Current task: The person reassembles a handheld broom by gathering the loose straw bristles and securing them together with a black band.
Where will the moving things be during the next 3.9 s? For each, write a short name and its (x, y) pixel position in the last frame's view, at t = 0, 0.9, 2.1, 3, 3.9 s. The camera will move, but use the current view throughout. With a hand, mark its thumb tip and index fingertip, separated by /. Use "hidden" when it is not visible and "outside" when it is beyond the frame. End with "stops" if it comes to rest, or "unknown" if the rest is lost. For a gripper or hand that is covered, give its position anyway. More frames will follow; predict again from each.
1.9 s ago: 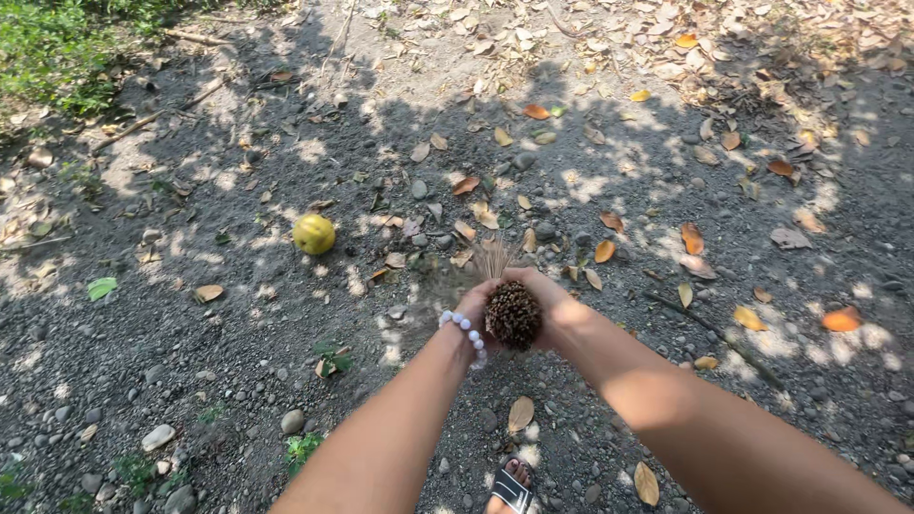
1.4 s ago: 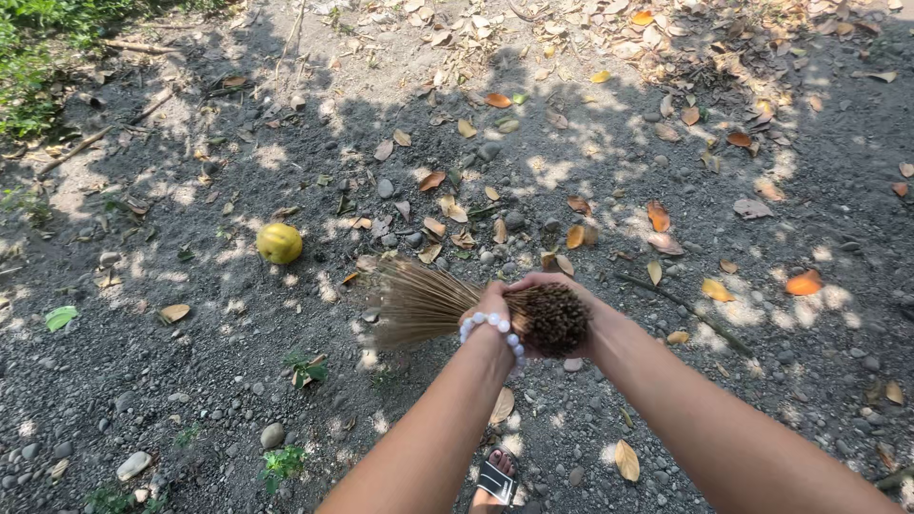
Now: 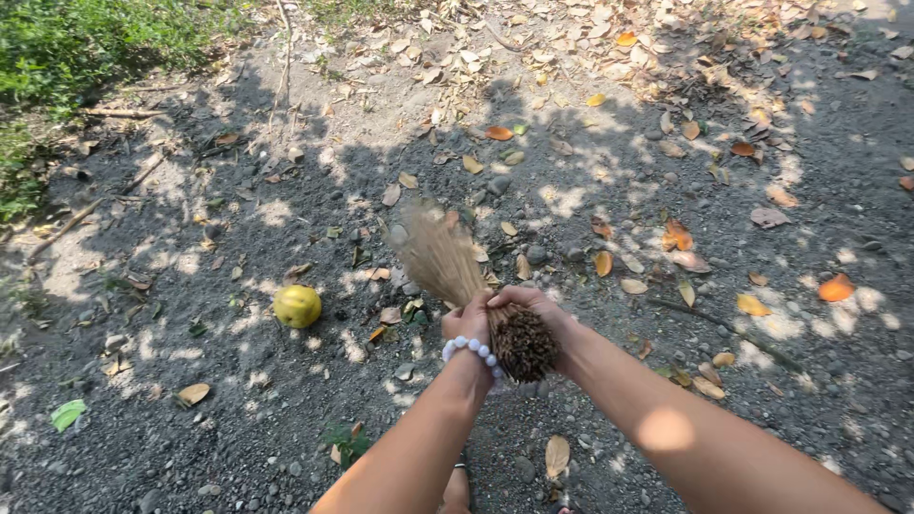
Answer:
straw hand broom with black band: (471, 288) (355, 250) (432, 238) (521, 219) (639, 171)
left hand: (486, 288)/(485, 301) (352, 261)/(369, 271) (445, 223)/(462, 240) (527, 228)/(543, 235) (646, 187)/(659, 195)
right hand: (490, 298)/(475, 313) (338, 266)/(342, 277) (431, 216)/(431, 233) (514, 233)/(508, 240) (672, 171)/(657, 179)

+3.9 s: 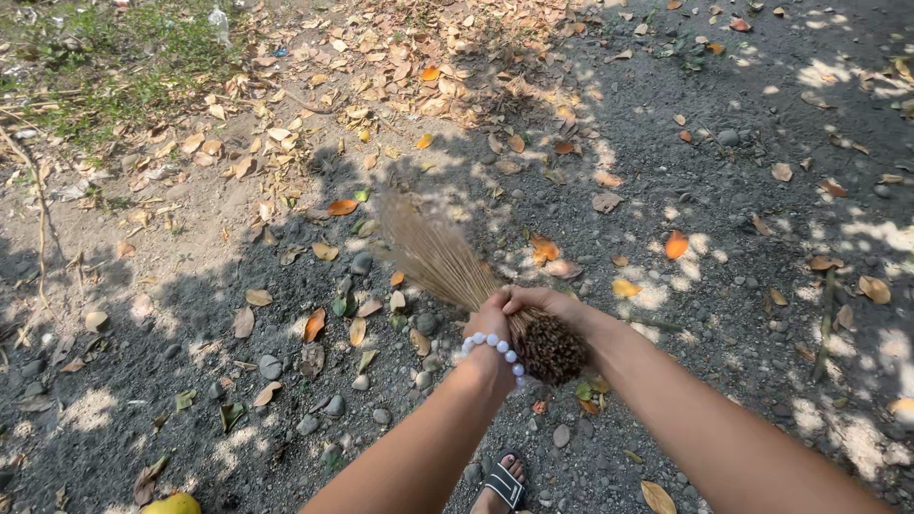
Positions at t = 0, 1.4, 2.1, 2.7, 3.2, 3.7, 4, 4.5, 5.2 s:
straw hand broom with black band: (478, 291) (508, 270) (494, 264) (566, 417) (568, 285) (518, 295) (503, 207) (682, 411) (629, 249)
left hand: (494, 292)/(510, 293) (525, 273)/(537, 291) (520, 288)/(508, 291) (532, 299)/(530, 324) (567, 266)/(587, 288) (497, 263)/(503, 284) (506, 208)/(512, 237) (584, 264)/(588, 290) (607, 231)/(616, 255)
right hand: (508, 305)/(498, 312) (502, 268)/(497, 280) (513, 291)/(495, 288) (588, 386)/(571, 368) (595, 290)/(577, 281) (531, 278)/(517, 280) (528, 221)/(495, 228) (698, 372)/(673, 373) (670, 244)/(641, 238)

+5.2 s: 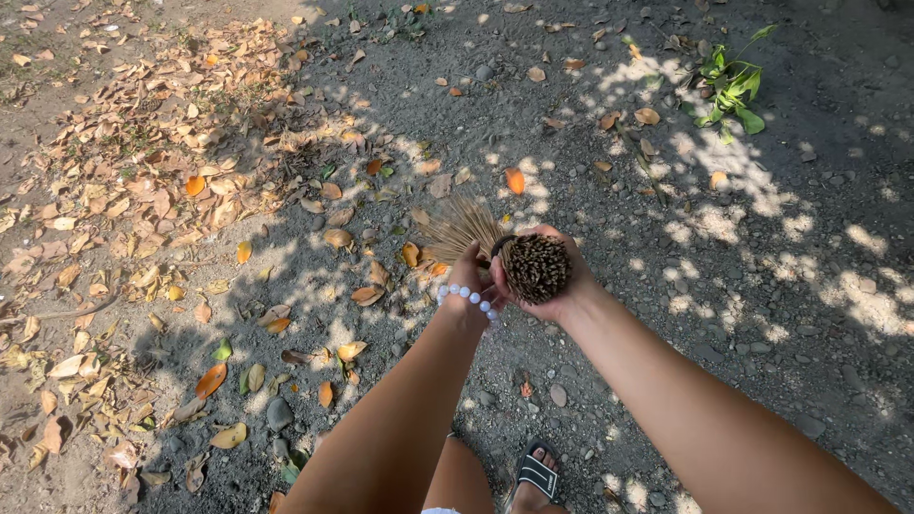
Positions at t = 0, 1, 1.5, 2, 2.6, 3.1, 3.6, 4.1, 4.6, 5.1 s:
straw hand broom with black band: (503, 251) (392, 201) (456, 192) (441, 108) (496, 111) (537, 66) (558, 43) (482, 5) (586, 16) (585, 7)
left hand: (472, 245)/(494, 256) (427, 200)/(442, 216) (456, 175)/(467, 194) (479, 120)/(489, 139) (505, 100)/(504, 129) (541, 69)/(540, 93) (519, 57)/(517, 77) (496, 15)/(495, 31) (538, 9)/(534, 32) (579, 14)/(567, 28)
right hand: (532, 231)/(508, 244) (421, 181)/(401, 202) (439, 166)/(431, 176) (469, 79)/(456, 96) (508, 88)/(500, 106) (546, 45)/(538, 56) (553, 30)/(548, 38) outside (568, 10)/(565, 21) outside

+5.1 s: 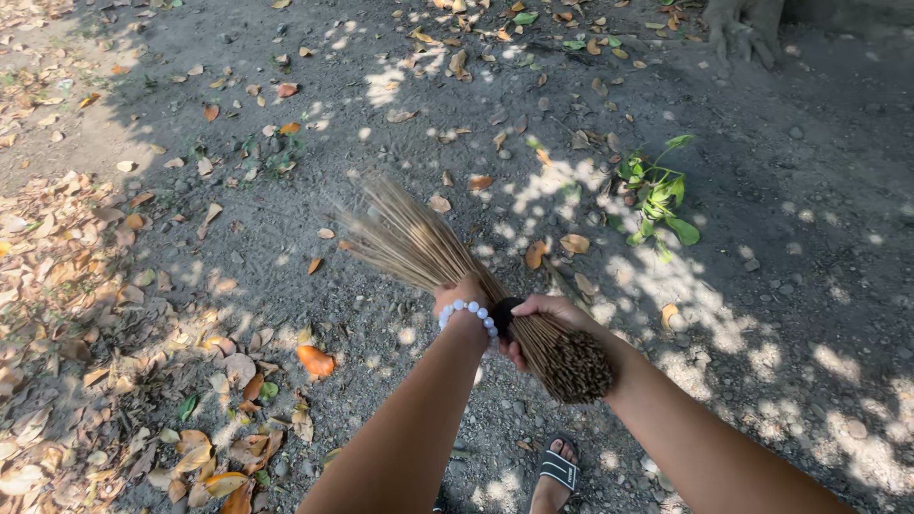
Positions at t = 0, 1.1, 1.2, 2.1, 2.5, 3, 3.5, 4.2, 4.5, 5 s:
straw hand broom with black band: (483, 300) (604, 308) (577, 310) (558, 298) (593, 256) (546, 230) (470, 184) (481, 176) (492, 180) (463, 144)
left hand: (476, 278)/(463, 284) (605, 287)/(603, 302) (577, 296)/(583, 314) (539, 284)/(553, 290) (561, 246)/(556, 270) (498, 240)/(501, 261) (450, 184)/(474, 194) (454, 192)/(463, 207) (443, 190)/(453, 206) (437, 153)/(449, 168)
right hand: (519, 311)/(504, 326) (616, 301)/(596, 310) (573, 302)/(562, 307) (557, 289)/(548, 305) (590, 262)/(576, 276) (536, 231)/(539, 245) (467, 170)/(467, 186) (493, 166)/(495, 185) (479, 154)/(482, 167) (469, 111)/(469, 130)

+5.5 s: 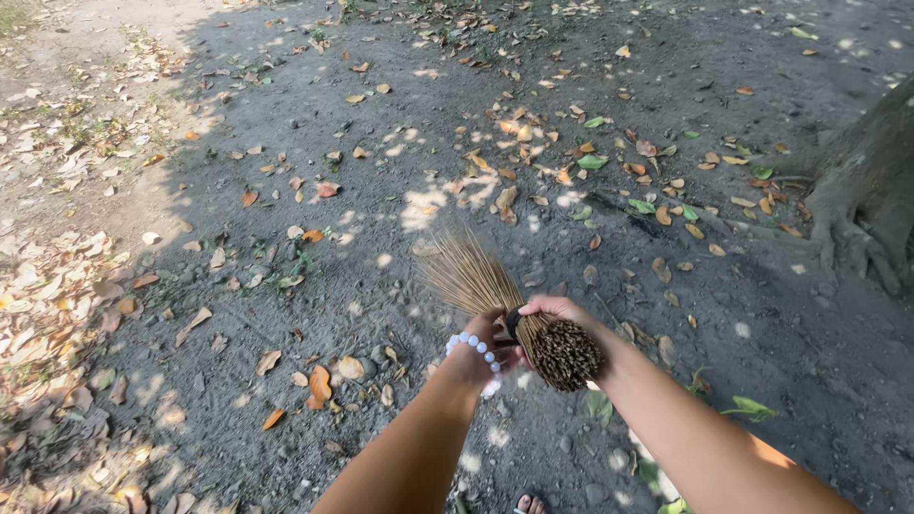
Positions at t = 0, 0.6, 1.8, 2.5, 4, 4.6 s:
straw hand broom with black band: (511, 314) (499, 183) (572, 72) (612, 22) (696, 23) (727, 1)
left hand: (497, 306)/(515, 324) (502, 174)/(505, 193) (518, 97)/(518, 111) (560, 76)/(562, 85) (612, 42)/(611, 52) (685, 24)/(684, 39)
right hand: (527, 309)/(515, 325) (510, 168)/(502, 186) (567, 68)/(568, 78) (613, 20)/(614, 32) (693, 15)/(693, 27) outside/(737, 9)

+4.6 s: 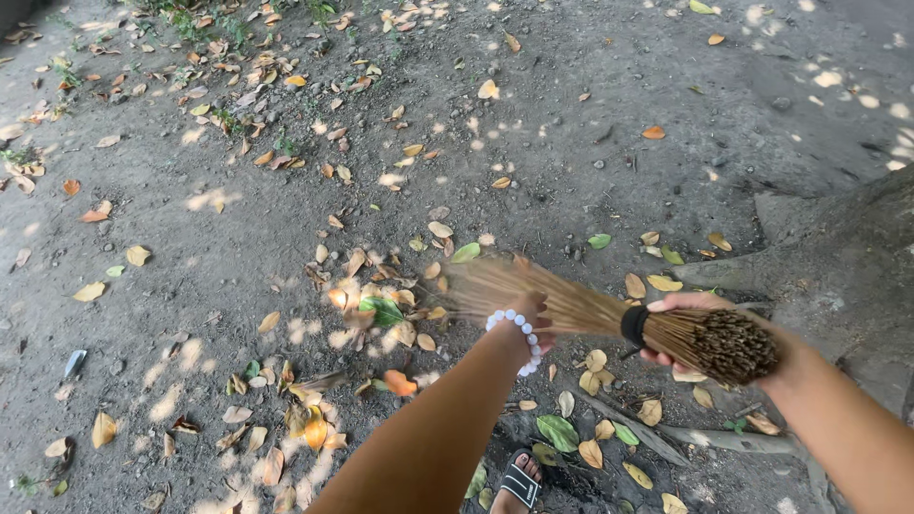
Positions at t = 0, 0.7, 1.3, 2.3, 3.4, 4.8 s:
straw hand broom with black band: (614, 320) (645, 314) (684, 269) (857, 284) (906, 250) (842, 265)
left hand: (540, 295)/(546, 308) (584, 288)/(589, 300) (588, 243)/(590, 255) (760, 241)/(758, 257) (784, 255)/(783, 266) (734, 243)/(730, 259)
right hand: (655, 308)/(639, 335) (704, 298)/(674, 337) (691, 252)/(679, 272) (864, 277)/(853, 300) outside (864, 242)/(833, 271)

